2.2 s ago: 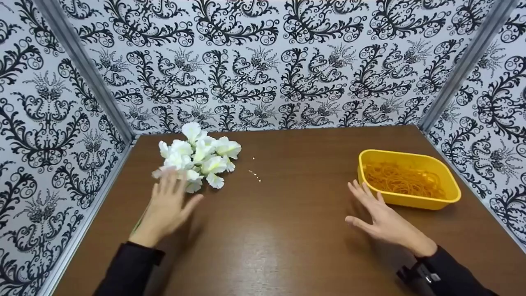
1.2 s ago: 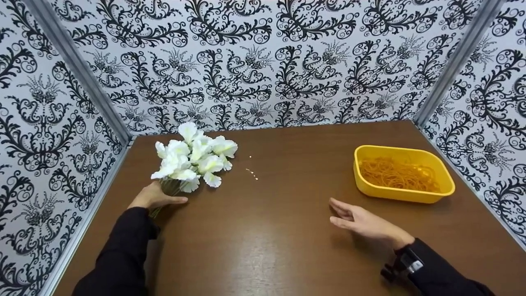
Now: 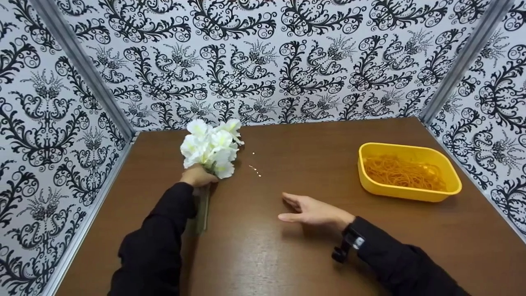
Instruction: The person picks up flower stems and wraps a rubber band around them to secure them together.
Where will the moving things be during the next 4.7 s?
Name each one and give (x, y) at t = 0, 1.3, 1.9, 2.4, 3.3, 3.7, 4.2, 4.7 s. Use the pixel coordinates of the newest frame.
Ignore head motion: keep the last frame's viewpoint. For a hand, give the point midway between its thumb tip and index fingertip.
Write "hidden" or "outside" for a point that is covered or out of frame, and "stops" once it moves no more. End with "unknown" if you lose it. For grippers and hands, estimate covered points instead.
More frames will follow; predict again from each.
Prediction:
bunch of white artificial flowers: (210, 154) (242, 147) (243, 153) (244, 151) (245, 144) (247, 143) (246, 142) (233, 140)
left hand: (215, 183) (267, 162) (265, 171) (269, 167) (264, 166) (266, 160) (266, 164) (254, 159)
right hand: (284, 207) (272, 196) (276, 211) (280, 203) (275, 211) (277, 216) (283, 208) (286, 198)

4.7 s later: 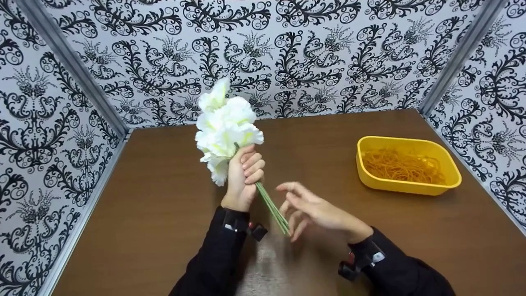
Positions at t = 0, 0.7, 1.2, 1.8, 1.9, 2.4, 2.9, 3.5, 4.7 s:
right hand: (284, 195) (387, 162) (392, 172) (402, 169) (401, 170) (401, 167) (410, 143) (376, 156) (301, 200)

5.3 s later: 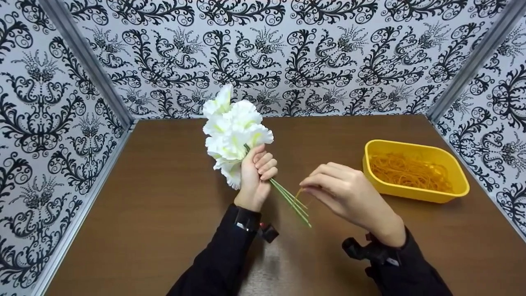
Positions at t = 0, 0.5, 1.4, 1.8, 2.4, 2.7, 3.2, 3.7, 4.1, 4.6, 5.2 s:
bunch of white artificial flowers: (238, 138) (241, 139) (234, 135) (220, 135) (205, 143) (196, 141) (198, 134) (226, 128) (230, 132) (205, 139) (184, 140)
orange rubber band: (300, 198) (294, 188) (291, 180) (284, 185) (272, 192) (272, 192) (281, 189) (303, 173) (287, 185) (273, 188) (263, 189)
left hand: (261, 156) (264, 157) (257, 153) (248, 152) (237, 153) (233, 151) (237, 150) (254, 151) (255, 153) (236, 152) (221, 149)
right hand: (302, 191) (300, 181) (299, 166) (272, 194) (277, 214) (286, 217) (296, 199) (328, 151) (290, 172) (260, 216) (265, 215)

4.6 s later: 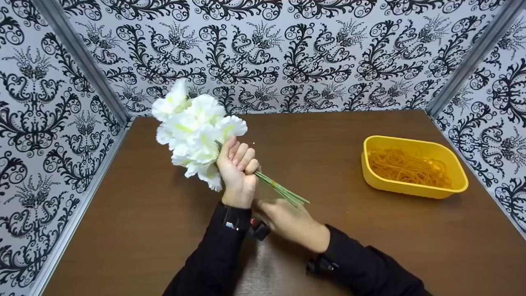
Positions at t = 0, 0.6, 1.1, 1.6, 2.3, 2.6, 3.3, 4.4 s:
bunch of white artificial flowers: (201, 136) (180, 138) (201, 122) (220, 122) (220, 129) (215, 131) (203, 135) (185, 141)
orange rubber band: (271, 186) (260, 187) (285, 182) (298, 174) (286, 182) (282, 188) (274, 190) (269, 191)
left hand: (233, 149) (218, 147) (236, 145) (250, 149) (248, 150) (244, 149) (236, 149) (226, 150)
right hand: (258, 214) (262, 213) (305, 176) (318, 149) (294, 165) (280, 177) (261, 209) (268, 216)

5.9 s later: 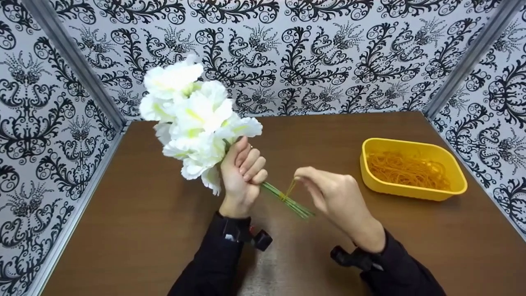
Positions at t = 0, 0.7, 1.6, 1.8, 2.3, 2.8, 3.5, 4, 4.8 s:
bunch of white artificial flowers: (201, 127) (193, 138) (154, 146) (155, 146) (159, 141) (162, 136) (166, 138) (187, 135) (199, 135)
orange rubber band: (288, 192) (278, 193) (258, 189) (259, 187) (260, 187) (267, 188) (268, 187) (277, 198) (280, 198)
left hand: (242, 153) (231, 154) (199, 155) (198, 154) unknown
right hand: (297, 181) (275, 190) (266, 214) (273, 210) (286, 215) (300, 207) (305, 205) (287, 203) (281, 203)

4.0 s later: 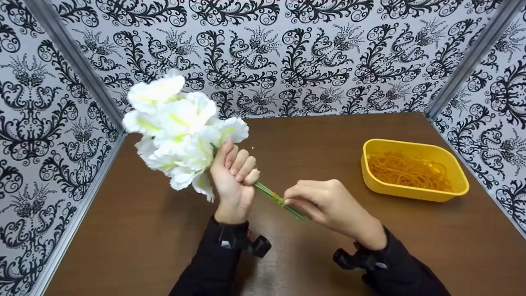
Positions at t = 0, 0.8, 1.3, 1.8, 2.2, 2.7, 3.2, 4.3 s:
bunch of white artificial flowers: (187, 136) (199, 136) (203, 135) (208, 133) (220, 125) (234, 112) (275, 96) (292, 148)
orange rubber band: (277, 199) (280, 199) (280, 201) (280, 205) (284, 206) (286, 198) (293, 187) (298, 208)
left hand: (229, 154) (239, 155) (241, 155) (245, 156) (257, 155) (277, 155) (293, 166) (299, 196)
right hand: (287, 203) (282, 204) (279, 205) (280, 214) (284, 215) (288, 209) (294, 199) (301, 219)

